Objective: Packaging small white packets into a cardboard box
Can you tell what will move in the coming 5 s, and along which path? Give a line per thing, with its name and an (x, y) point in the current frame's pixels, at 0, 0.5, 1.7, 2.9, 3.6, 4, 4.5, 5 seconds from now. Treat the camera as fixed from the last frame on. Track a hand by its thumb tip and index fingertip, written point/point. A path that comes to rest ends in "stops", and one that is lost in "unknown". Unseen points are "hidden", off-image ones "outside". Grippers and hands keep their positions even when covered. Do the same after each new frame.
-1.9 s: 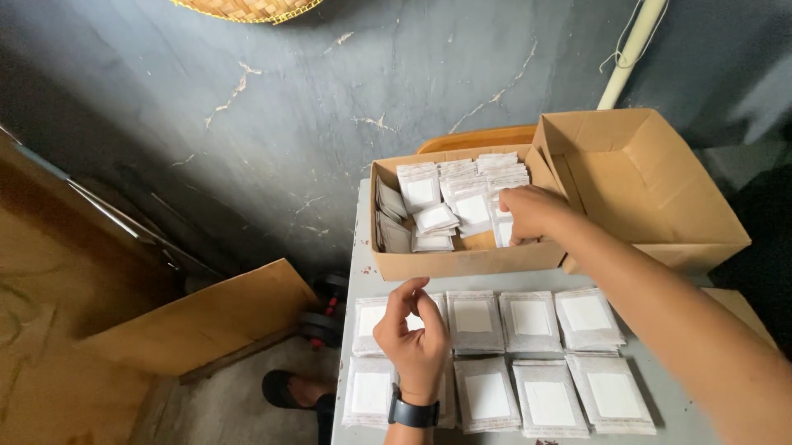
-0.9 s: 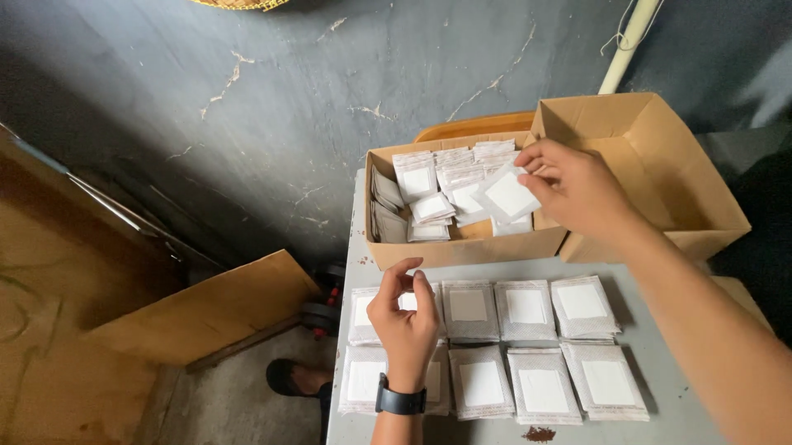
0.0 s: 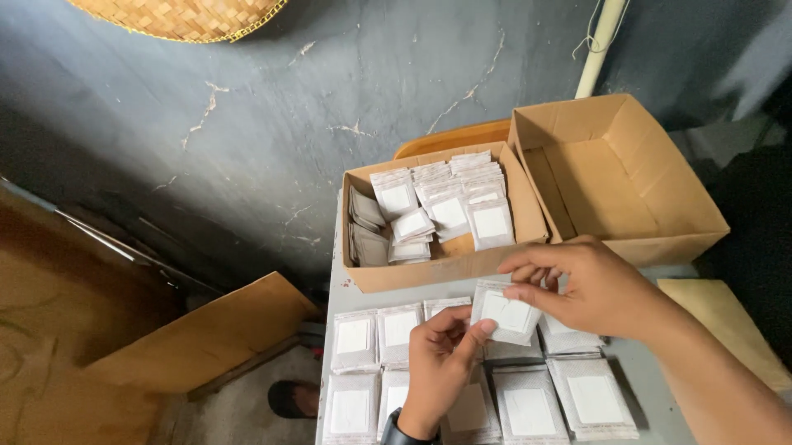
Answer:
white square packet: (505, 313) (471, 295) (460, 284) (469, 293) (464, 312) (462, 315) (458, 305) (461, 299)
left hand: (490, 324)/(486, 317) (482, 322)/(477, 312) (450, 308)/(449, 300) (467, 320)/(461, 312) (488, 331)/(487, 329) (485, 329)/(486, 325) (477, 321)/(481, 322) (447, 311)/(452, 309)
right hand: (510, 295)/(502, 276) (492, 320)/(475, 268) (486, 304)/(496, 317) (498, 282)/(512, 303) (498, 303)/(495, 297) (494, 299)/(492, 298) (494, 297)/(495, 295) (486, 313)/(509, 312)

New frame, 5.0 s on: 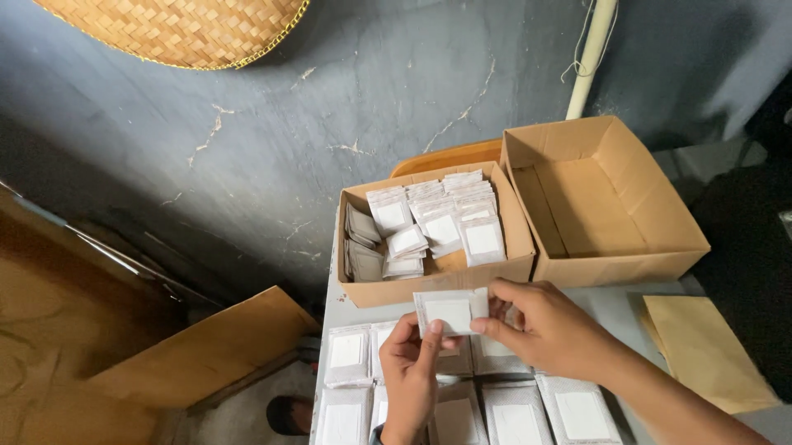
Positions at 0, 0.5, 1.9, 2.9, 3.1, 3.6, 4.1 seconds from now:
white square packet: (450, 311) (461, 328) (468, 319) (446, 309) (456, 316) (446, 324) (437, 332)
left hand: (437, 323)/(443, 321) (448, 331)/(454, 329) (298, 328)/(312, 331) (426, 337)/(427, 344) (428, 339)/(428, 347) (411, 332)/(417, 333) (410, 331)/(409, 326)
right hand: (474, 325)/(496, 325) (475, 323)/(490, 332) (485, 318)/(517, 331) (464, 320)/(457, 319) (471, 314)/(463, 306) (465, 327)/(479, 331) (456, 337)/(444, 333)

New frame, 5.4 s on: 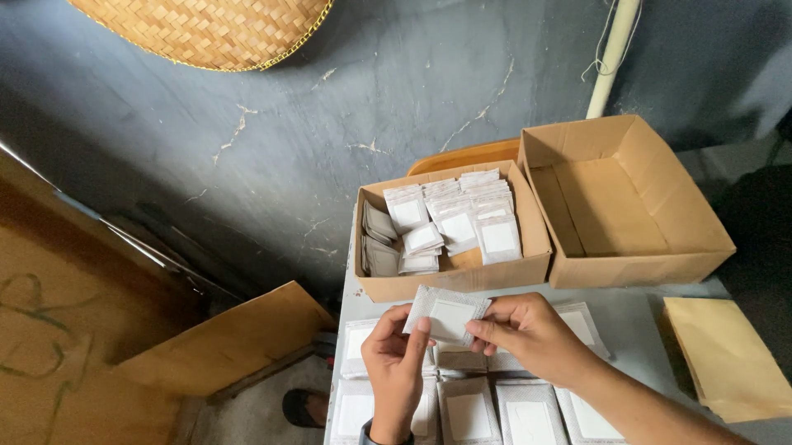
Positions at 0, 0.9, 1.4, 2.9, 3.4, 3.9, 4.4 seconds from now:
white square packet: (447, 316) (468, 327) (471, 328) (464, 330) (461, 316) stops
left hand: (425, 322)/(425, 312) (473, 343)/(463, 336) (475, 346)/(467, 336) (482, 346)/(476, 329) (469, 337)/(462, 326) (470, 338)/(462, 325) (473, 340)/(464, 332)
right hand: (468, 327)/(463, 337) (486, 306)/(483, 307) (487, 307)/(484, 311) (490, 304)/(486, 314) (482, 311)/(498, 326) (487, 304)/(492, 316) (490, 303)/(498, 314)

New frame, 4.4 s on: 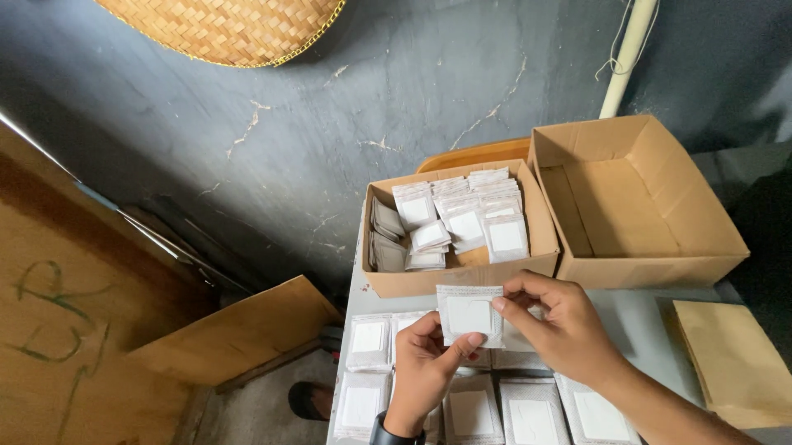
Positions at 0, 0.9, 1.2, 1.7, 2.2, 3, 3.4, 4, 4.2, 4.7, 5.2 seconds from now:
white square packet: (470, 315) (341, 349) (352, 395) (356, 402) (359, 399) hidden hidden hidden hidden hidden hidden
white square packet: (429, 235) (429, 235) (429, 235) (429, 235) (429, 235) (429, 235) (436, 234) (452, 215) (493, 260) (489, 259) (470, 279)
left hand: (479, 337)/(470, 329) (337, 359)/(323, 342) (344, 398)/(334, 386) (349, 403)/(335, 424) (378, 406)/(352, 399) (409, 286)/(410, 286) (440, 241)/(439, 236) (431, 200)/(431, 205) (462, 238)/(474, 231) (492, 291)/(487, 284) (460, 305)/(464, 313)
right hand: (497, 300)/(505, 312) (508, 296)/(503, 289) (507, 302)/(498, 296) (507, 300)/(500, 298) (505, 302)/(501, 301) (556, 255)/(539, 255) (573, 245)/(568, 250) (559, 247)/(552, 241) (524, 280)/(516, 239) (511, 278)/(504, 278) (482, 310)/(469, 302)

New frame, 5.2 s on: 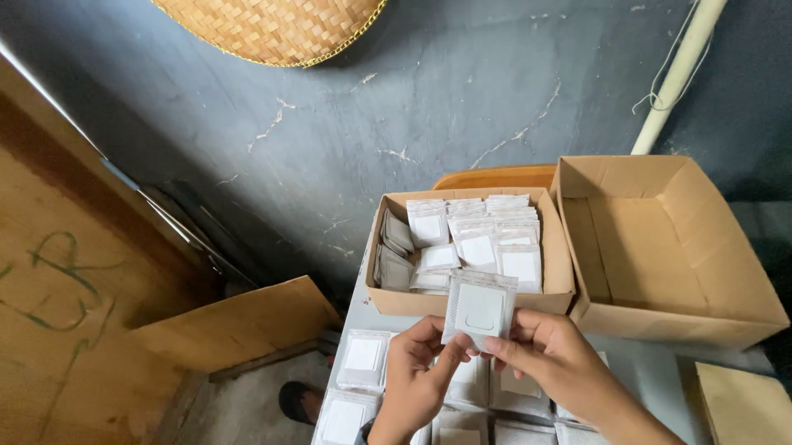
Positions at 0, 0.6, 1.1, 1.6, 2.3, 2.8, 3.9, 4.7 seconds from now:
white square packet: (479, 309) (476, 343) (480, 338) (478, 333) (466, 326) (464, 326) (516, 379) (513, 376)
left hand: (464, 335)/(468, 345) (448, 330)/(443, 344) (446, 329)/(442, 349) (444, 326)/(434, 359) (434, 320)/(444, 340) (433, 320)/(441, 335) (523, 405)/(523, 382) (522, 397)/(514, 380)
right hand: (488, 343)/(475, 332) (490, 361)/(493, 370) (474, 370)/(476, 380) (475, 363)/(471, 368) (486, 354)/(492, 380) (488, 352)/(489, 363) (537, 374)/(539, 369) (527, 367)/(522, 366)

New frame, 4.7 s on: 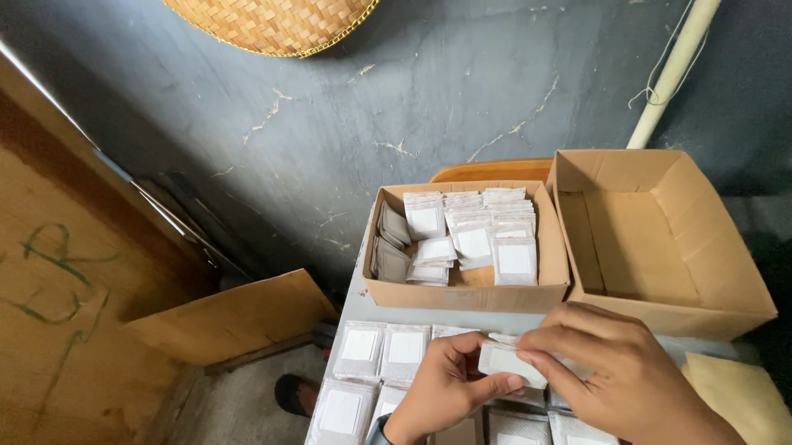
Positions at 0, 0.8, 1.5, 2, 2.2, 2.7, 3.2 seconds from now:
white square packet: (512, 362) (375, 416) outside outside outside outside (450, 432)
left hand: (521, 383)/(513, 367) (381, 424)/(355, 399) outside outside/(383, 444) outside outside (346, 430)/(327, 426)
right hand: (527, 353)/(522, 352) outside outside outside outside outside (476, 439)/outside

